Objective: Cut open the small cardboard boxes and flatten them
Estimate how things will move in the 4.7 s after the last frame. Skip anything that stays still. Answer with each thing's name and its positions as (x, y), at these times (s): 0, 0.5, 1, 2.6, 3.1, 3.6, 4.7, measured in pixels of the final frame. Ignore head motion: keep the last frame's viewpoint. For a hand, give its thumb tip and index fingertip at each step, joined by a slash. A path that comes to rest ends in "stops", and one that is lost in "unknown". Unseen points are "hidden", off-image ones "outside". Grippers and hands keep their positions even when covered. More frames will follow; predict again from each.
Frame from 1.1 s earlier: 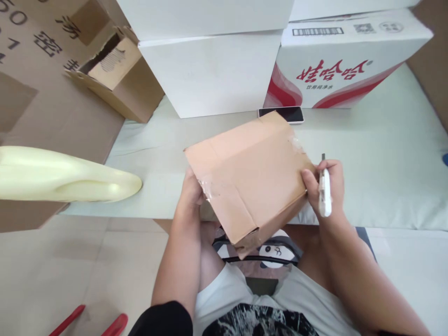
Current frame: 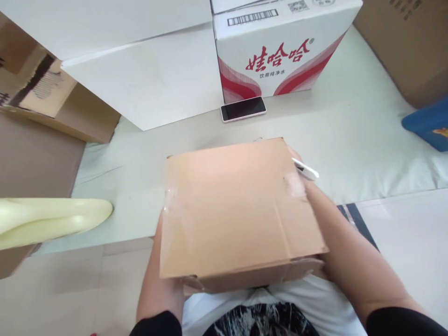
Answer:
small brown cardboard box with clear tape: hidden (223, 202) (231, 187) outside (346, 55) stops
small brown cardboard box with large torn patch: (63, 101) (63, 101) (63, 101) (63, 101) (63, 101) (63, 101) (117, 139)
white utility knife: hidden (297, 166) (303, 159) outside (391, 110) (185, 158) (141, 152)

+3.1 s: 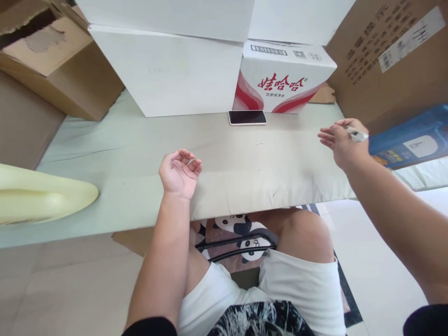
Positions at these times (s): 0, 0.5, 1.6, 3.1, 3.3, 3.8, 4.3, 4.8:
small brown cardboard box with large torn patch: (70, 70) (70, 70) (124, 118) (232, 158) (227, 165) (230, 165) (229, 169) (202, 174)
white utility knife: (356, 133) (202, 147) (168, 131) (290, 169) (288, 182) (286, 182) (300, 184) (289, 167)
left hand: (179, 150)/(184, 154) (117, 168)/(121, 172) (70, 182)/(90, 186) (202, 151)/(176, 136) (206, 152)/(189, 133) (205, 151)/(208, 143) (208, 155)/(211, 143) (162, 152)/(169, 140)
right hand: (329, 130)/(335, 125) (185, 144)/(188, 138) (146, 118)/(159, 114) (266, 164)/(288, 162) (264, 173)/(279, 167) (261, 174)/(275, 169) (269, 185)/(278, 172) (268, 157)/(268, 159)

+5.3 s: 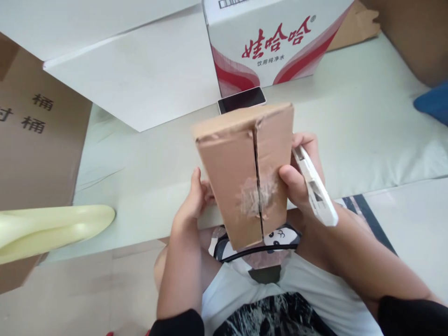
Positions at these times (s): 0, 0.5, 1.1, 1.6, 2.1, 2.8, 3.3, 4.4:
small brown cardboard box with large torn patch: (249, 175) (250, 180) (247, 188) (247, 189) (246, 189) (244, 190) stops
white utility knife: (314, 185) (291, 172) (340, 161) (309, 193) (304, 191) (302, 191) (301, 198) (330, 197)
right hand: (279, 173)/(287, 152) (260, 168)/(276, 150) (291, 143)/(300, 144) (258, 177)/(258, 179) (255, 179)/(261, 182) (253, 180)/(258, 183) (258, 186)/(263, 193) (283, 185)/(305, 196)

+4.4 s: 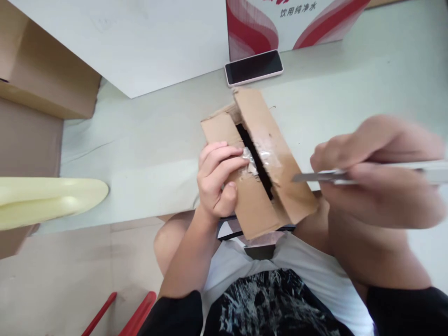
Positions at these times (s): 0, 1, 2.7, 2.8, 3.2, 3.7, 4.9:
small brown cardboard box with large torn patch: (255, 163) (215, 125) (221, 159) (224, 155) (225, 163) (233, 128) (213, 120)
white utility knife: (385, 174) (331, 137) (323, 141) (308, 142) (290, 146) (298, 137) (333, 133)
right hand: (314, 159)/(343, 173) (288, 135)/(296, 119) (284, 124)/(295, 127) (279, 126)/(296, 126) (266, 138)/(285, 127) (276, 128)/(298, 118) (293, 124)/(280, 123)

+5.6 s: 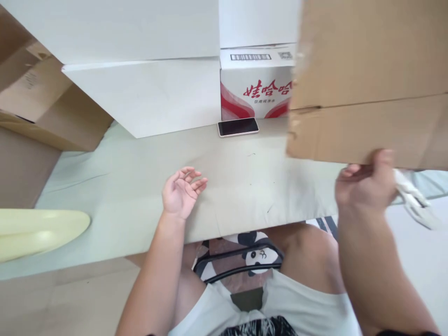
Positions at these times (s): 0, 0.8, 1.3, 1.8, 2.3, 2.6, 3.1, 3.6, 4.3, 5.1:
small brown cardboard box with large torn patch: (374, 84) (323, 96) stops
small brown cardboard box with scuffed flaps: (53, 105) (53, 105) (53, 105) (86, 125) (122, 145) (211, 189) (232, 187) (222, 186) (225, 187) (235, 189)
white utility knife: (414, 199) (271, 161) (205, 144) (175, 158) (135, 176) (250, 236) (288, 204) (272, 198) (276, 201) (303, 214)
left hand: (181, 170)/(189, 170) (175, 174)/(186, 175) (121, 195)/(132, 195) (87, 203)/(98, 203) (52, 226)/(59, 225) (109, 198)/(106, 181) (156, 163)/(165, 162) (188, 175)/(173, 164) (193, 190)/(174, 166) (186, 189)/(186, 164)

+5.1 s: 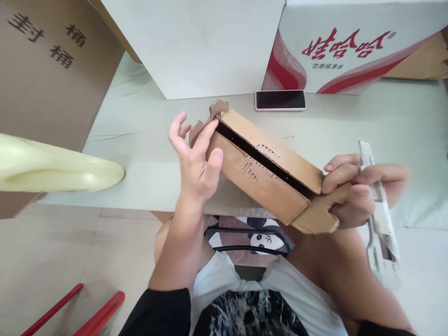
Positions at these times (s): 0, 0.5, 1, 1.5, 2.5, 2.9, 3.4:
small brown cardboard box with scuffed flaps: (262, 170) (258, 176) (280, 162) (277, 159) (280, 162) (277, 164) (271, 148)
white utility knife: (378, 217) (376, 206) (375, 197) (387, 190) (332, 196) (352, 194) (343, 189)
left hand: (220, 156)/(221, 129) (201, 157)/(193, 157) (199, 159)/(194, 155) (203, 162)/(192, 161) (220, 153)/(229, 138) (226, 156)/(231, 139) (182, 148)/(194, 141)

